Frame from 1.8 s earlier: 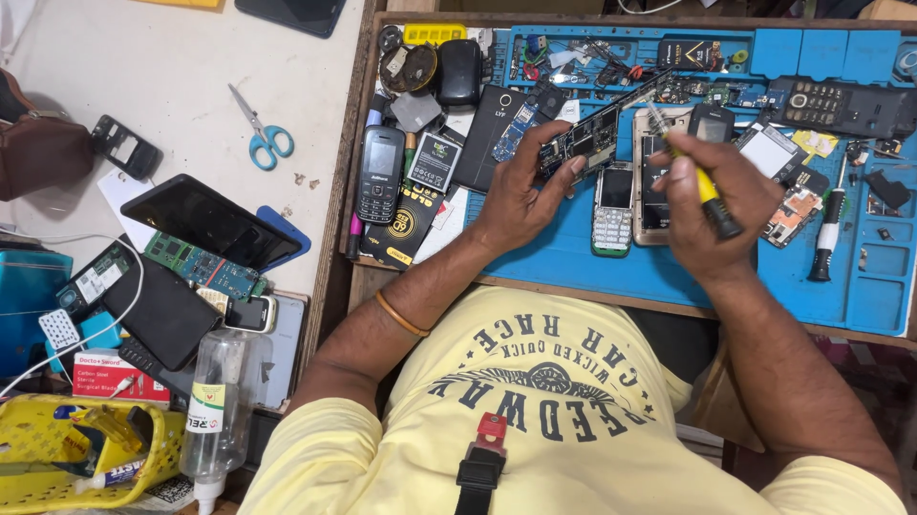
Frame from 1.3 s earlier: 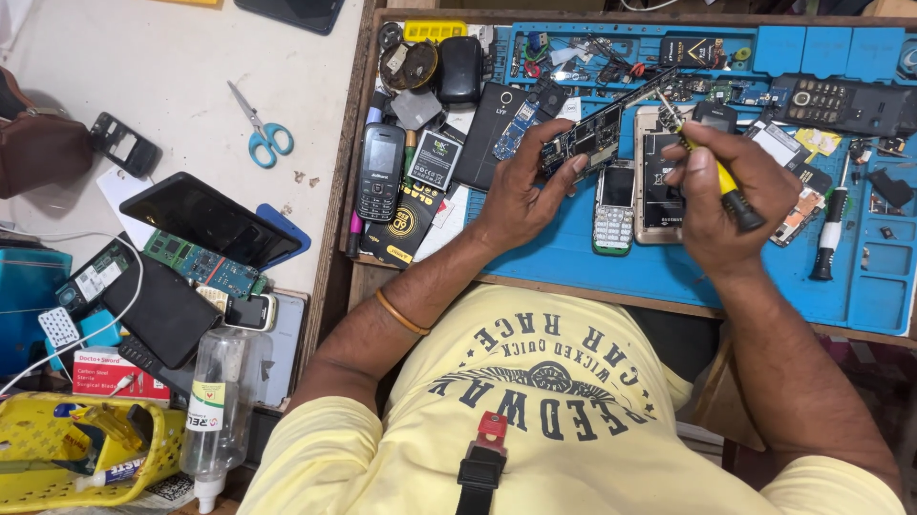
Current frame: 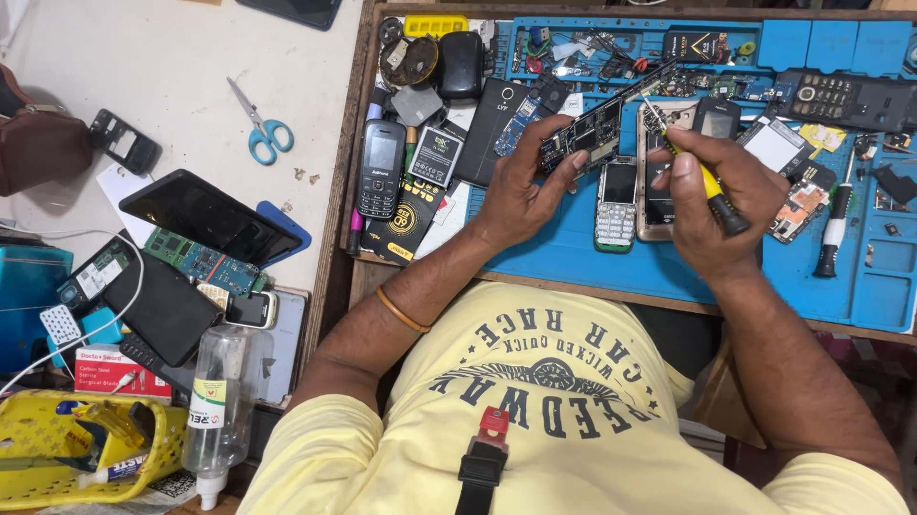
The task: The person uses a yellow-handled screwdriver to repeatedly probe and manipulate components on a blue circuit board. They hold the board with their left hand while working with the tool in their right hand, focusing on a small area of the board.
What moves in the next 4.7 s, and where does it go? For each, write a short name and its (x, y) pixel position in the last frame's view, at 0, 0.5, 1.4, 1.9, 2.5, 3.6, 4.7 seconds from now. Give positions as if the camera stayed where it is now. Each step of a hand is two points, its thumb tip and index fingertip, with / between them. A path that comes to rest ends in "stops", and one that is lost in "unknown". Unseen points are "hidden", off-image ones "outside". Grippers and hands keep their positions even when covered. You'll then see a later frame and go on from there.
blue circuit board: (589, 133) (587, 134) (582, 126) (588, 131) (590, 130) (570, 127) (583, 133)
yellow-handled screwdriver: (701, 173) (687, 181) (705, 169) (680, 169) (658, 175) (687, 168) (677, 171)
left hand: (577, 161)/(570, 122) (577, 163)/(570, 124) (575, 146)/(553, 86) (584, 148)/(564, 85) (582, 154)/(567, 87) (571, 138)/(553, 85) (583, 154)/(565, 93)
right hand: (684, 157)/(675, 138) (668, 167)/(663, 148) (684, 155)/(687, 130) (664, 156)/(672, 126) (643, 165)/(643, 135) (668, 156)/(668, 137) (661, 157)/(664, 137)

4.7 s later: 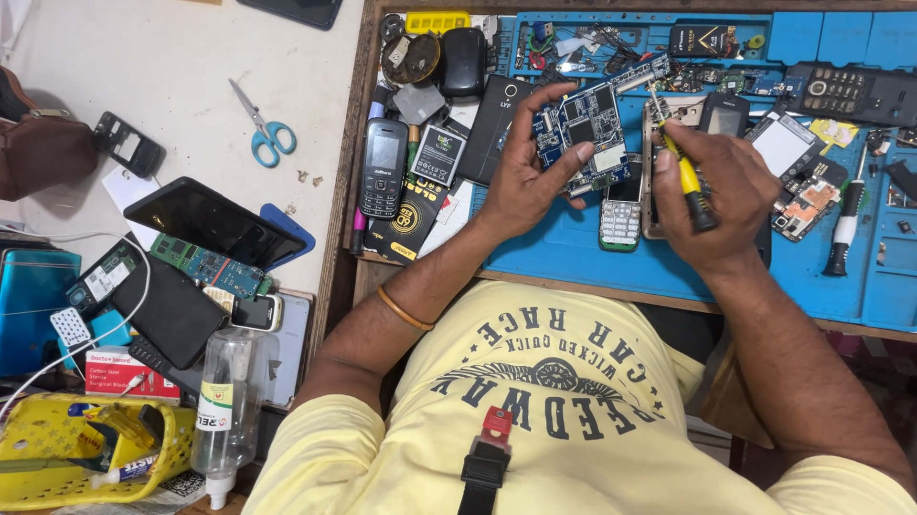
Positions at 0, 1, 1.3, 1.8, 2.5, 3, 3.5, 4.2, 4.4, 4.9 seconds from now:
yellow-handled screwdriver: (683, 167) (711, 158) (697, 160) (669, 171) (625, 196) (702, 161) (706, 163) (679, 179) (690, 169) (651, 195)
left hand: (587, 151)/(568, 88) (570, 130)/(549, 73) (566, 129)/(552, 77) (586, 161)/(583, 110) (582, 156)/(579, 103) (580, 152)/(576, 99) (579, 155)/(574, 106) (585, 158)/(579, 108) (581, 152)/(579, 115) (554, 128)/(559, 103)
right hand: (667, 153)/(670, 133) (691, 141)/(688, 125) (680, 153)/(692, 133) (652, 161)/(662, 138) (613, 189)/(616, 162) (684, 147)/(681, 126) (688, 146)/(684, 131) (669, 169)/(668, 150) (668, 158)/(665, 143) (641, 193)/(638, 175)

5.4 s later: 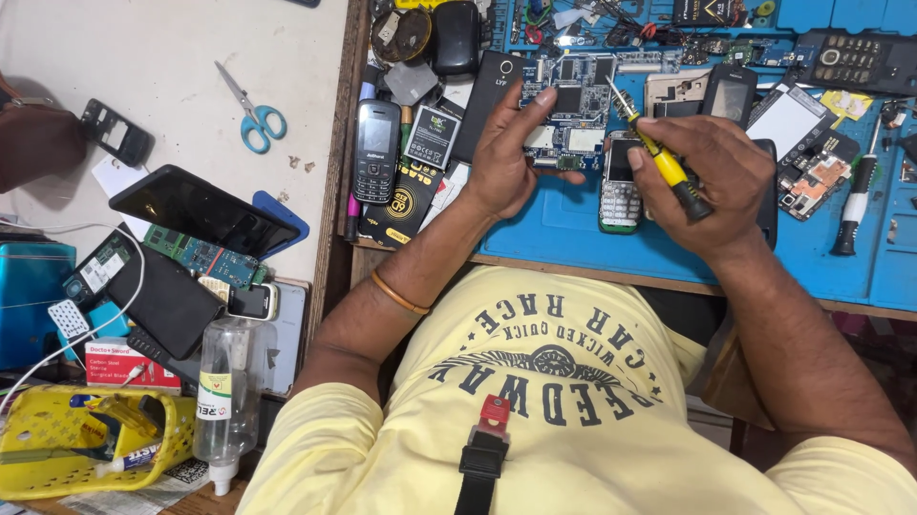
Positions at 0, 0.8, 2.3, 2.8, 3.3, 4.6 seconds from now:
blue circuit board: (572, 104) (581, 105) (591, 120) (591, 119) (583, 118) (580, 111)
yellow-handled screwdriver: (662, 159) (647, 171) (707, 162) (755, 139) (707, 152) (686, 159)
left hand: (546, 95)/(568, 71) (556, 106)/(577, 90) (570, 132)/(593, 109) (568, 125)/(593, 113) (559, 112)/(583, 97) (554, 109)/(576, 92)
right hand: (636, 150)/(644, 129) (625, 160)/(629, 141) (685, 141)/(681, 131) (734, 117)/(714, 114) (685, 134)/(681, 121) (664, 143)/(661, 127)

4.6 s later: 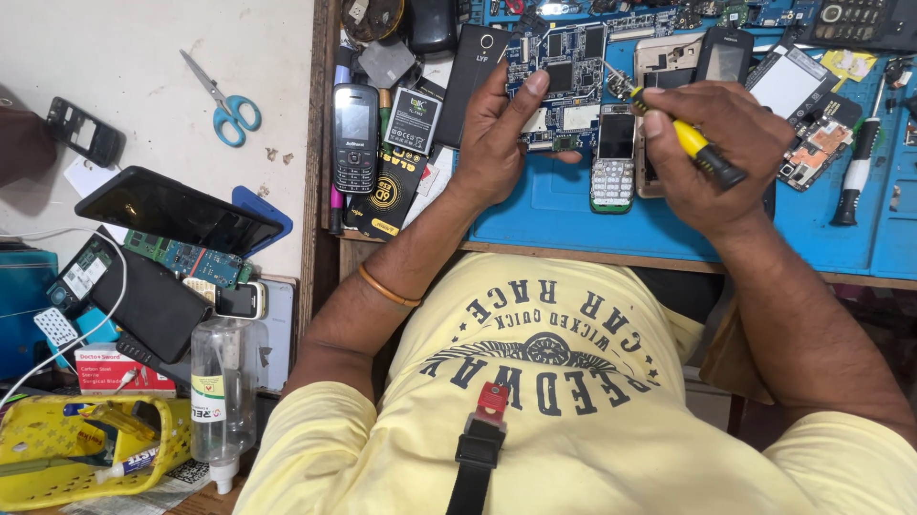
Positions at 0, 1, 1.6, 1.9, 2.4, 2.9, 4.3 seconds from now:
blue circuit board: (565, 82) (577, 93) (572, 93) (580, 99) (580, 91) (573, 79) (550, 43)
yellow-handled screwdriver: (679, 129) (691, 130) (669, 144) (660, 139) (660, 147) (680, 130) (713, 110)
left hand: (536, 81)/(560, 61) (551, 97)/(576, 78) (549, 89)/(570, 65) (555, 96)/(579, 76) (553, 98)/(575, 77) (553, 93)/(571, 74) (514, 38)/(544, 31)
right hand: (654, 113)/(651, 95) (666, 114)/(667, 96) (641, 127)/(644, 107) (636, 124)/(635, 107) (635, 132)/(634, 116) (652, 110)/(647, 101) (678, 98)/(667, 77)

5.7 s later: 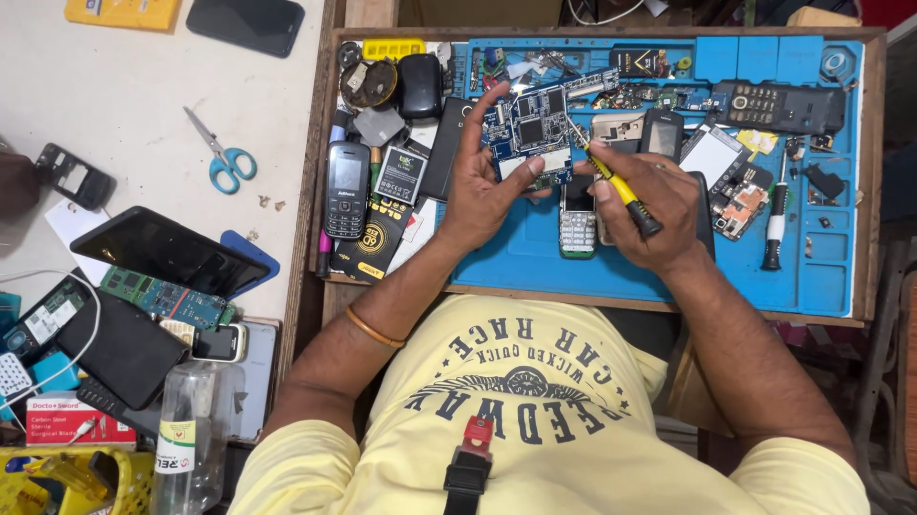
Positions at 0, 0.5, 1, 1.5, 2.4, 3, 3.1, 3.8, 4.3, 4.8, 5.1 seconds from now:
blue circuit board: (536, 132) (523, 125) (527, 118) (532, 131) (540, 139) (569, 129) (569, 135) (567, 144) (554, 154) (553, 165) (565, 147)
yellow-handled screwdriver: (618, 182) (599, 200) (606, 198) (622, 176) (604, 189) (644, 169) (645, 175) (644, 183) (618, 196) (601, 204) (618, 185)
left hand: (540, 163)/(503, 86) (530, 157)/(480, 84) (529, 154)/(484, 83) (538, 148)/(504, 84) (538, 136)/(526, 93) (584, 213)/(541, 94) (581, 213)/(541, 92) (573, 220)/(547, 94) (512, 120)/(530, 144) stops
right hand: (601, 181)/(594, 144) (587, 195)/(575, 164) (595, 191)/(581, 164) (597, 173)/(596, 153) (568, 196)/(584, 175) (614, 164)/(609, 174) (609, 171)/(604, 184) (611, 174)/(603, 200) (584, 195)/(586, 214) (569, 212)/(579, 228) (584, 182)/(576, 195)

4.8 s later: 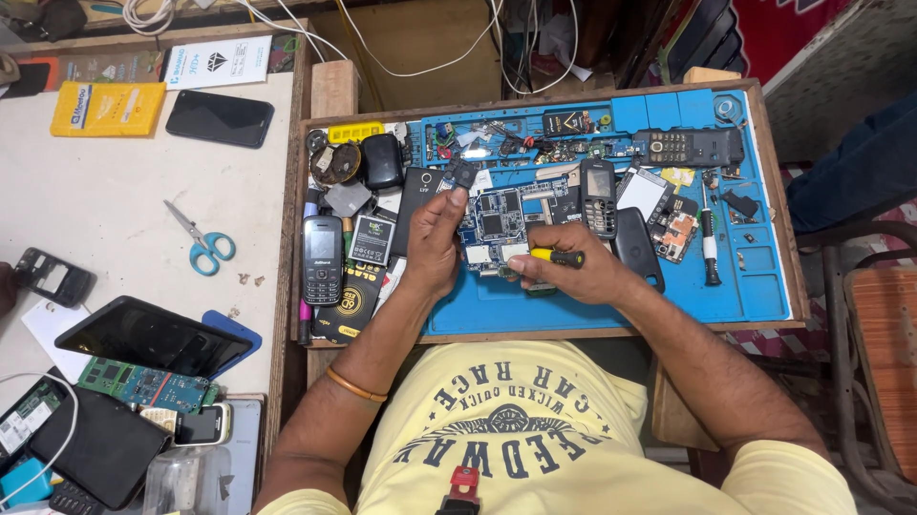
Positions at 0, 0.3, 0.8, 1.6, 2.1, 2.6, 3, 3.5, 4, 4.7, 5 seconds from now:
blue circuit board: (496, 226) (503, 209) (503, 211) (514, 197) (491, 181) (485, 176) (482, 173) (480, 170) (483, 175) (498, 189) (500, 193)
yellow-handled screwdriver: (543, 255) (554, 237) (553, 241) (567, 229) (588, 205) (598, 207) (575, 226) (582, 226) (576, 223) (550, 232) (547, 239)
left hand: (458, 193)/(478, 210) (458, 194)/(477, 207) (464, 197)/(475, 191) (484, 212)/(489, 197) (468, 203)/(466, 186) (474, 210)/(457, 177) (474, 209)/(466, 183) (471, 207)/(463, 175) (468, 207)/(471, 183) (476, 222)/(482, 196) (481, 226)/(487, 200)
right hand: (516, 265)/(527, 279) (524, 237)/(520, 250) (520, 244)/(525, 259) (536, 227)/(530, 236) (567, 197)/(556, 201) (590, 207)/(571, 188) (589, 222)/(558, 206) (577, 224)/(562, 204) (567, 226)/(566, 200) (539, 236)/(536, 213) (535, 241)/(532, 221)

